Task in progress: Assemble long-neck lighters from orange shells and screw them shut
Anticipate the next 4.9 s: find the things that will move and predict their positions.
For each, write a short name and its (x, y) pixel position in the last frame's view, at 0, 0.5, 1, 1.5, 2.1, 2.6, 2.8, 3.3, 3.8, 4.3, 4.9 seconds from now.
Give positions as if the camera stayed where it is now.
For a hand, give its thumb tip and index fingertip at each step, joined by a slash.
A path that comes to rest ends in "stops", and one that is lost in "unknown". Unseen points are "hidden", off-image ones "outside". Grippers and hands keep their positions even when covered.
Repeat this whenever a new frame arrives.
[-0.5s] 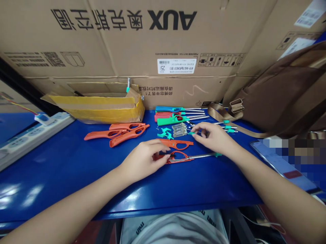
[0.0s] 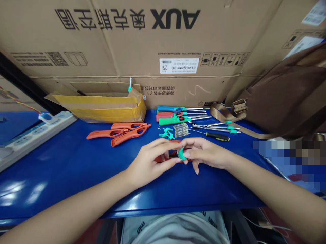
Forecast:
left hand: (178, 160)/(183, 146) (180, 162)/(182, 151) (176, 159)/(180, 155) (173, 151)/(174, 151) (168, 157)/(172, 158) (169, 155)/(171, 156) (169, 153)/(171, 155) (171, 154)/(173, 155) (172, 162)/(177, 159) stops
right hand: (183, 157)/(179, 152) (180, 153)/(179, 149) (179, 154)/(176, 150) (180, 154)/(180, 153) (187, 157)/(186, 161) (185, 160)/(185, 163) (185, 159)/(186, 164) (186, 159)/(186, 163) (187, 158)/(187, 162) (188, 159)/(187, 163) (186, 160)/(187, 165)

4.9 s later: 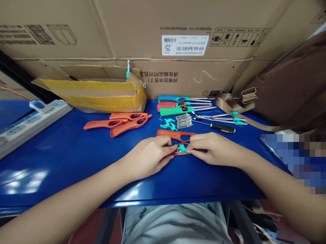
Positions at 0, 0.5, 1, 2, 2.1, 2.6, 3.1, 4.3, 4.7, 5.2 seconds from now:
left hand: (173, 156)/(177, 152) (176, 158)/(178, 155) (176, 159)/(180, 155) (174, 157)/(186, 148) (174, 158)/(185, 150) (173, 156)/(181, 154) (172, 155)/(180, 153) (175, 153)/(182, 152) (175, 153)/(180, 155) (165, 134)/(168, 131)
right hand: (189, 152)/(190, 157) (190, 152)/(191, 157) (190, 153)/(191, 158) (190, 150)/(190, 156) (189, 150)/(188, 153) (186, 155)/(184, 155) (185, 154)/(182, 154) (188, 150)/(188, 148) (189, 149)/(187, 149) (188, 150)/(184, 149)

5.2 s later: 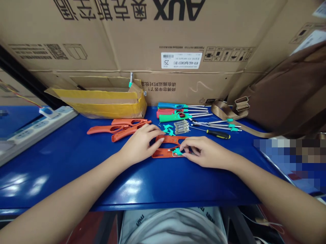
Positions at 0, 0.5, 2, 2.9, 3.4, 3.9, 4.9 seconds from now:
clear gas reservoir: hidden (184, 127) (168, 148) (163, 140) (167, 146) (165, 149) (166, 149)
left hand: (163, 139)/(166, 136) (180, 133)/(184, 131) (174, 152)/(174, 149) (170, 143)/(170, 148) (171, 146)/(174, 148) (173, 151)/(175, 148) (173, 152)/(175, 149)
right hand: (185, 154)/(181, 154) (188, 155)/(186, 155) (180, 145)/(180, 150) (180, 149)/(182, 150) (179, 149)/(179, 151) stops

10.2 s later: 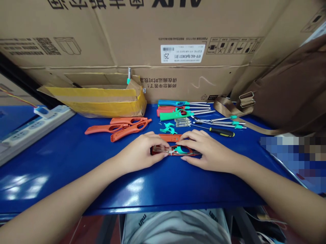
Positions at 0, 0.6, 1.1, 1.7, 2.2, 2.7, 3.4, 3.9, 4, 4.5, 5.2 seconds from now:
right hand: (184, 157)/(176, 148) (185, 156)/(179, 150) (187, 155)/(180, 149) (187, 157)/(180, 149) (187, 154)/(180, 148) (188, 154)/(180, 149) (185, 158)/(174, 152) (186, 166)/(172, 154) (186, 167)/(172, 155) (186, 165)/(170, 155) (190, 153)/(180, 149)

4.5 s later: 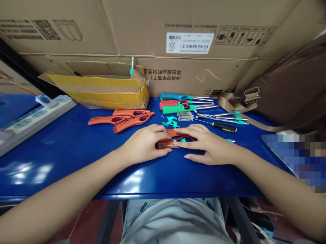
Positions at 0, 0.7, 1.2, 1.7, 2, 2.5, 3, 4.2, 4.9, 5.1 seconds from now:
green plastic trigger: (183, 141) (183, 141) (183, 141) (183, 141) (183, 141) (183, 141) (183, 141) hidden (188, 136) hidden
orange shell cover half: (175, 133) (179, 132) (178, 132) (179, 126) (179, 134) (177, 142) (178, 143) (177, 136) (176, 136) (174, 139)
orange shell half with metal neck: (175, 144) (175, 145) (179, 144) (178, 145) (178, 145) (178, 146) (178, 146) (177, 139) (177, 138) (175, 141)
left hand: (170, 149)/(171, 143) (170, 146)/(173, 143) (173, 151)/(182, 148) (170, 138)/(177, 129) (171, 141)/(177, 131) (167, 148)/(173, 142) (166, 149)/(171, 143) (168, 141)/(171, 140) (173, 128)/(172, 138) (176, 146)/(179, 138)
right hand: (187, 157)/(172, 147) (192, 146)/(182, 142) (193, 143)/(190, 142) (195, 129)/(195, 130) (193, 127)/(193, 128) (188, 148)/(181, 136) (187, 147)/(182, 139) (192, 141)/(192, 140) (189, 144)/(182, 132) (190, 143)/(181, 135)

